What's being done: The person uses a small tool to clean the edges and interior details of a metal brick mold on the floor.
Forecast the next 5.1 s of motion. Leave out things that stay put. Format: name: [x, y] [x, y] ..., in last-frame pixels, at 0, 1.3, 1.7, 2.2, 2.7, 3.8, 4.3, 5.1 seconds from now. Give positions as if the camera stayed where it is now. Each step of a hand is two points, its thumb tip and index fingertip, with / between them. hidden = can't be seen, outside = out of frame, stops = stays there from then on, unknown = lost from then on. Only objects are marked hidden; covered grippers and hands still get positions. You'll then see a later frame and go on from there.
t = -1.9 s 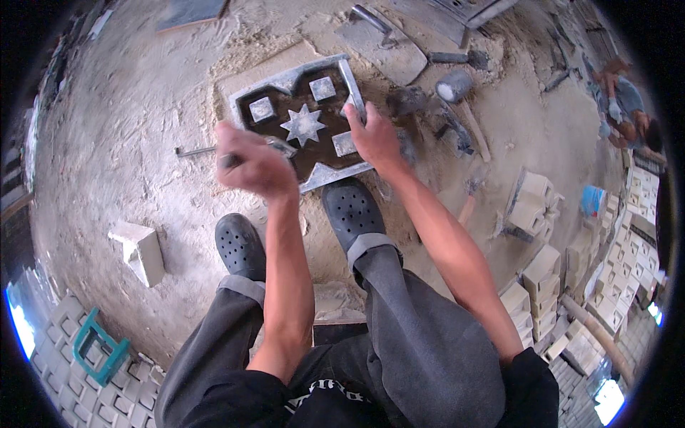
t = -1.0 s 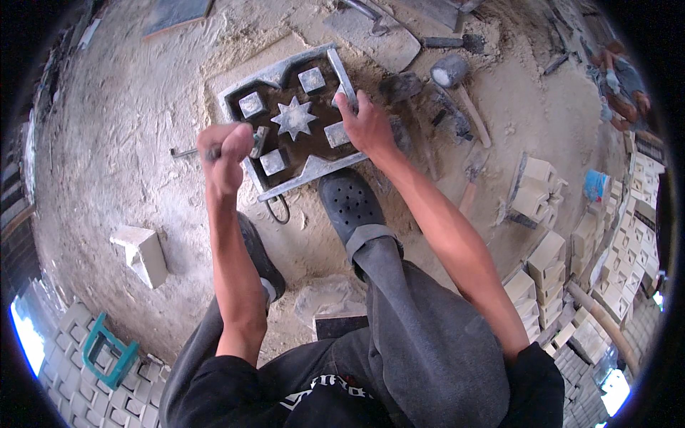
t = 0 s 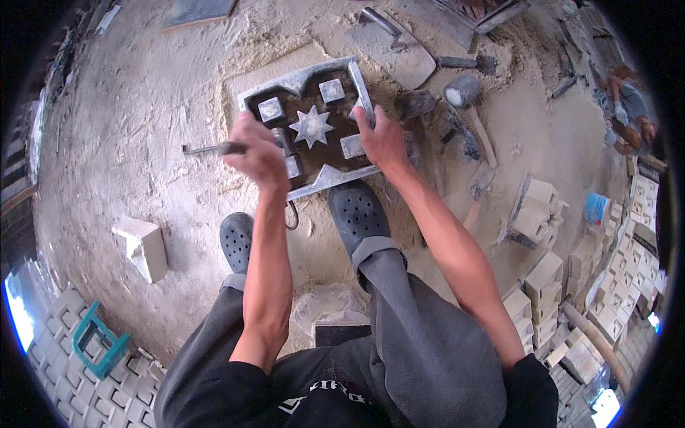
small hammer with green-wrapped handle: [255, 144] [235, 115] [219, 117] [227, 110] [238, 107] [208, 93] [234, 81] [227, 104]
left hand: [232, 116]/[258, 140] [233, 83]/[244, 107] [188, 83]/[207, 112] [220, 76]/[238, 98] [234, 70]/[228, 102] [154, 48]/[195, 81] [227, 31]/[228, 69] [196, 74]/[223, 104]

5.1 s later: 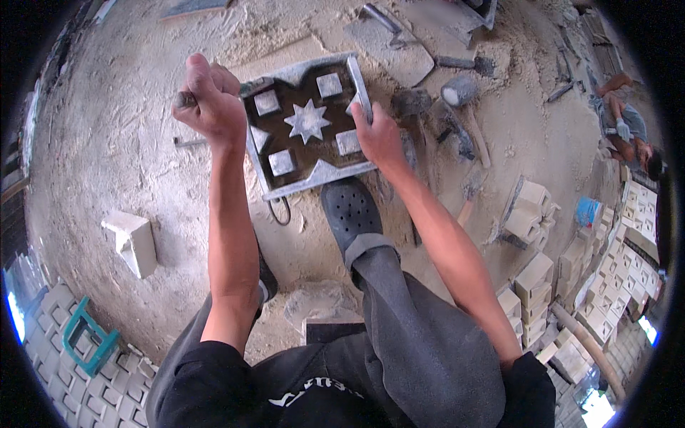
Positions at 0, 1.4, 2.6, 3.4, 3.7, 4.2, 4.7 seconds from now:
small hammer with green-wrapped handle: [223, 94] [227, 82] [249, 85] [267, 65] [269, 68] [272, 84] [281, 82]
left hand: [193, 62]/[219, 94] [226, 45]/[239, 75] [212, 47]/[234, 88] [265, 23]/[276, 54] [257, 31]/[273, 55] [278, 42]/[296, 74] [289, 42]/[297, 72]

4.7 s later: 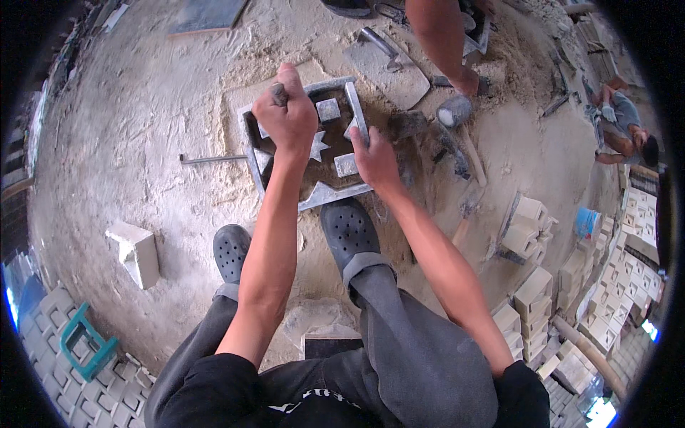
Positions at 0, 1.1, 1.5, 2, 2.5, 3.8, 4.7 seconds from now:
small hammer with green-wrapped handle: [283, 105] [271, 98] [274, 93] [263, 112] [270, 103] [252, 114] [260, 128]
left hand: [290, 66]/[298, 95] [293, 69]/[284, 99] [293, 70]/[283, 102] [279, 77]/[275, 112] [293, 81]/[280, 113] [237, 71]/[248, 113] [266, 102]/[262, 131]

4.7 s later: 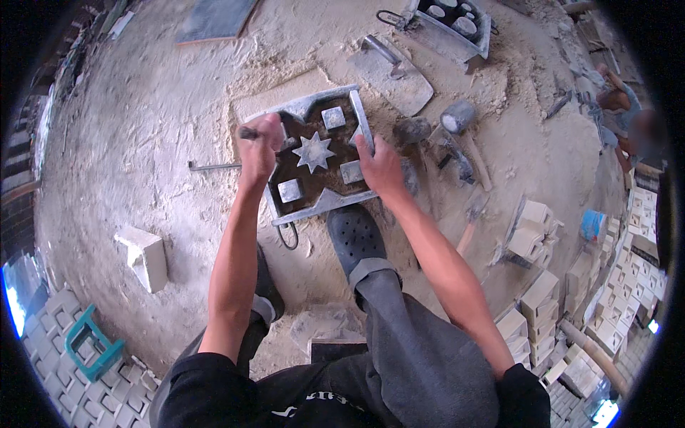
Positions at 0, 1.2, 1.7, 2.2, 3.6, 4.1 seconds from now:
small hammer with green-wrapped handle: [270, 138] [275, 128] [267, 147] [258, 142] [265, 146] [263, 158]
left hand: [275, 113]/[272, 141] [270, 94]/[282, 124] [263, 114]/[278, 139] [255, 114]/[266, 141] [244, 99]/[258, 134] [240, 127]/[257, 157]

